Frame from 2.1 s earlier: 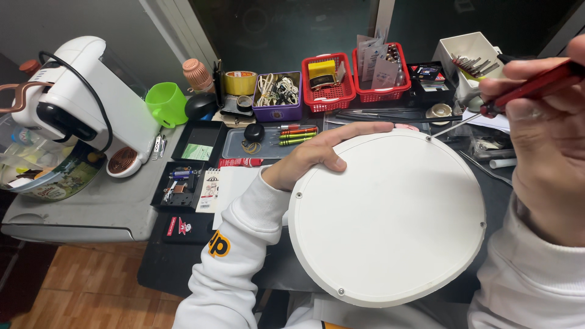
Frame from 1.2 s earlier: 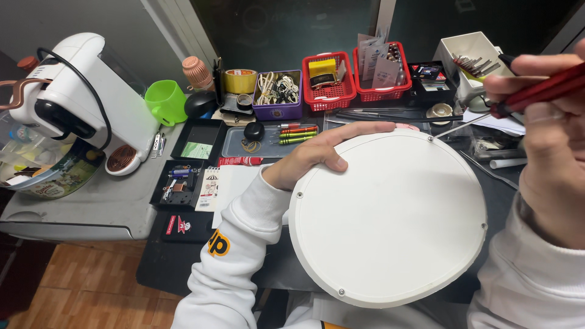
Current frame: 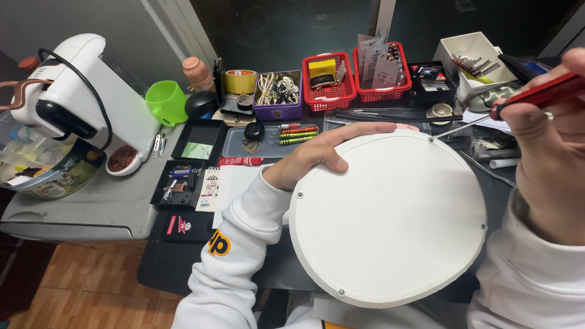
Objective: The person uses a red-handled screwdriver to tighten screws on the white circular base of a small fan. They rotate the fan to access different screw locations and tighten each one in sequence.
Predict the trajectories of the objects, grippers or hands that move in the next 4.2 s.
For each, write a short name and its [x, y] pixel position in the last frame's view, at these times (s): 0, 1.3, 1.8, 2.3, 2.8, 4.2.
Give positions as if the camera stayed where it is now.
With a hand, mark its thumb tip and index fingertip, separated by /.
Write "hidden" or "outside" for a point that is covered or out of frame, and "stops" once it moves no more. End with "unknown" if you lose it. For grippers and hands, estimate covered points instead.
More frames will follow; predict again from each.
right hand: [516, 102]/[564, 59] [539, 91]/[520, 65] [522, 93]/[525, 69] [515, 100]/[570, 54] [545, 95]/[523, 60] [509, 107]/[567, 57]

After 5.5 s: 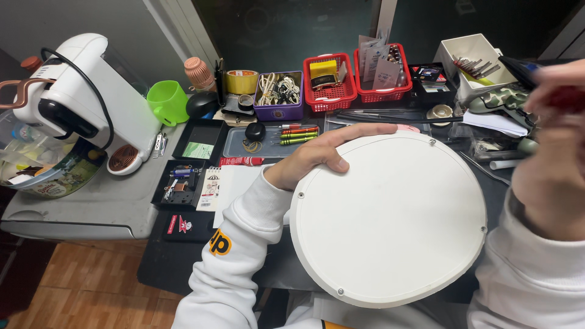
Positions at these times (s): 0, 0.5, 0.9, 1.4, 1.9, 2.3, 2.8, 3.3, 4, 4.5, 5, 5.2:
small white fan with round base: [388, 219] [388, 218] [388, 218] [389, 218] [388, 225] [388, 228] [387, 231] [385, 225] [403, 207] stops
red-handled screwdriver: [556, 102] [468, 139] [463, 143] [483, 130] [435, 170] [424, 175] [416, 185] [424, 182] [437, 163] stops
small silver screw: [432, 143] [428, 140] [425, 139] [437, 127] [387, 161] [375, 166] [369, 176] [354, 137] hidden hidden hidden hidden
left hand: [342, 169]/[397, 130] [342, 168]/[397, 129] [343, 168]/[394, 130] [343, 168]/[397, 129] [358, 162]/[396, 138] [363, 169]/[370, 158] [365, 175]/[369, 171] [341, 132]/[343, 133] [273, 131]/[276, 137] [272, 141]/[275, 138] stops
right hand: [545, 118]/[530, 81] [436, 143]/[439, 142] [449, 147]/[432, 136] [450, 123]/[449, 119] [403, 168]/[397, 164] [393, 170]/[384, 168] [386, 176]/[380, 176] [386, 195]/[387, 168] [407, 176]/[397, 147] stops

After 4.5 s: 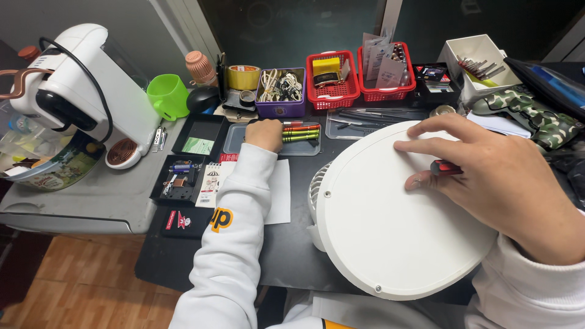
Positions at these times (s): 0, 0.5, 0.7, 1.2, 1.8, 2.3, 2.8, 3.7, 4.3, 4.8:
small white fan with round base: [407, 211] [408, 210] [408, 210] [408, 210] [407, 210] [407, 204] [407, 172] [402, 148] [396, 142] [406, 143]
red-handled screwdriver: [444, 167] [445, 167] [445, 167] [445, 167] [445, 167] [446, 162] [446, 140] [449, 140] [467, 147] [522, 139]
left hand: [273, 138]/[276, 135] [272, 141]/[274, 137] [272, 140]/[274, 137] [274, 142]/[275, 138] [273, 143]/[275, 138] [290, 111]/[294, 112] [350, 226]/[367, 152] [350, 198]/[364, 125] [351, 198]/[357, 113] [375, 207]/[365, 117]
right hand: [411, 179]/[403, 151] [409, 179]/[403, 151] [409, 180]/[402, 151] [409, 179]/[403, 151] [410, 179]/[403, 151] [418, 171]/[405, 147] [419, 145]/[415, 119] [418, 144]/[418, 116] [420, 144]/[422, 122] [543, 143]/[561, 92]

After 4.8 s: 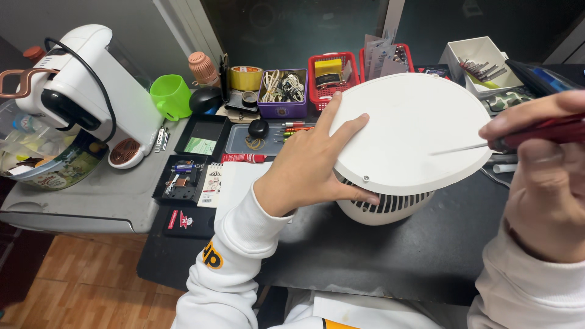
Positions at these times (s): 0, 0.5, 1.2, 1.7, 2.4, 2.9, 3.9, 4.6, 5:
small white fan with round base: [407, 143] [410, 144] [413, 146] [419, 149] [423, 152] stops
red-handled screwdriver: [521, 138] [463, 152] [458, 157] [457, 162] [451, 175] [454, 186] [449, 185] [449, 180] [450, 179]
small silver screw: [366, 178] [371, 182] [376, 189] [383, 197] [386, 205] stops
left hand: [375, 205]/[366, 116] [379, 206]/[370, 118] [385, 211]/[376, 124] [393, 216]/[381, 127] [396, 229]/[385, 134] [396, 227]/[384, 135] stops
right hand: [541, 141]/[560, 92] [473, 171]/[512, 119] [471, 169]/[491, 115] [462, 169]/[508, 132] [450, 186]/[492, 142] [443, 198]/[494, 160] [458, 207]/[484, 170] [453, 189]/[512, 140] [485, 206]/[495, 144]

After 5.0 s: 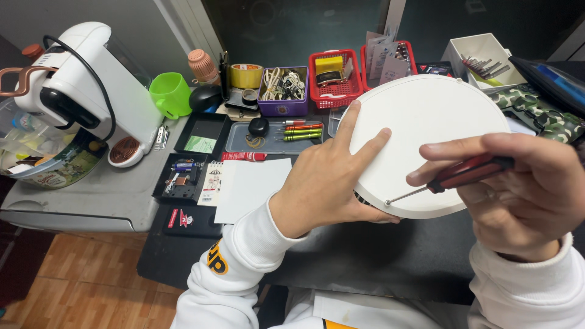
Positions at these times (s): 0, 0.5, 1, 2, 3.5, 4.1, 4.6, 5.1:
red-handled screwdriver: [453, 177] [454, 181] [460, 171] [453, 168] [448, 162] [450, 171] [450, 171] [453, 178]
right hand: [489, 205]/[499, 142] [451, 194]/[512, 135] [486, 177]/[506, 130] [477, 177]/[508, 130] [466, 170]/[494, 131] [450, 177]/[500, 134] [455, 178]/[498, 139] [440, 196]/[496, 156]

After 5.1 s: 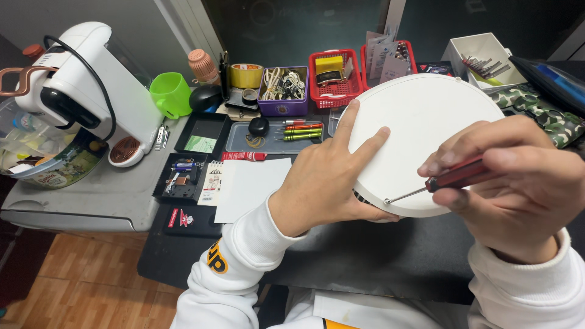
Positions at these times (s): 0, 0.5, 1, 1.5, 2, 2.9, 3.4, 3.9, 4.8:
small white fan with round base: [425, 147] [425, 147] [424, 147] [426, 145] [426, 147] [424, 146] [411, 147] [398, 147] [399, 147]
red-handled screwdriver: [452, 177] [451, 175] [474, 160] [408, 191] [412, 194] [417, 195] [427, 169] [421, 165] [416, 178]
small silver screw: [387, 201] [387, 200] [386, 200] [387, 198] [383, 199] [383, 196] [391, 162] [388, 160] [378, 171]
left hand: [397, 220]/[384, 131] [396, 219]/[383, 130] [396, 216]/[384, 130] [390, 220]/[384, 130] [391, 212]/[385, 130] [392, 216]/[383, 129] [357, 205]/[367, 124] [308, 171]/[342, 128] [376, 166]/[373, 165]
right hand: [439, 195]/[494, 155] [454, 188]/[496, 157] [490, 163]/[527, 140] [385, 211]/[404, 198] [389, 202]/[397, 200] [403, 197]/[394, 195] [425, 170]/[402, 157] [420, 164]/[398, 158] [385, 175]/[387, 166]

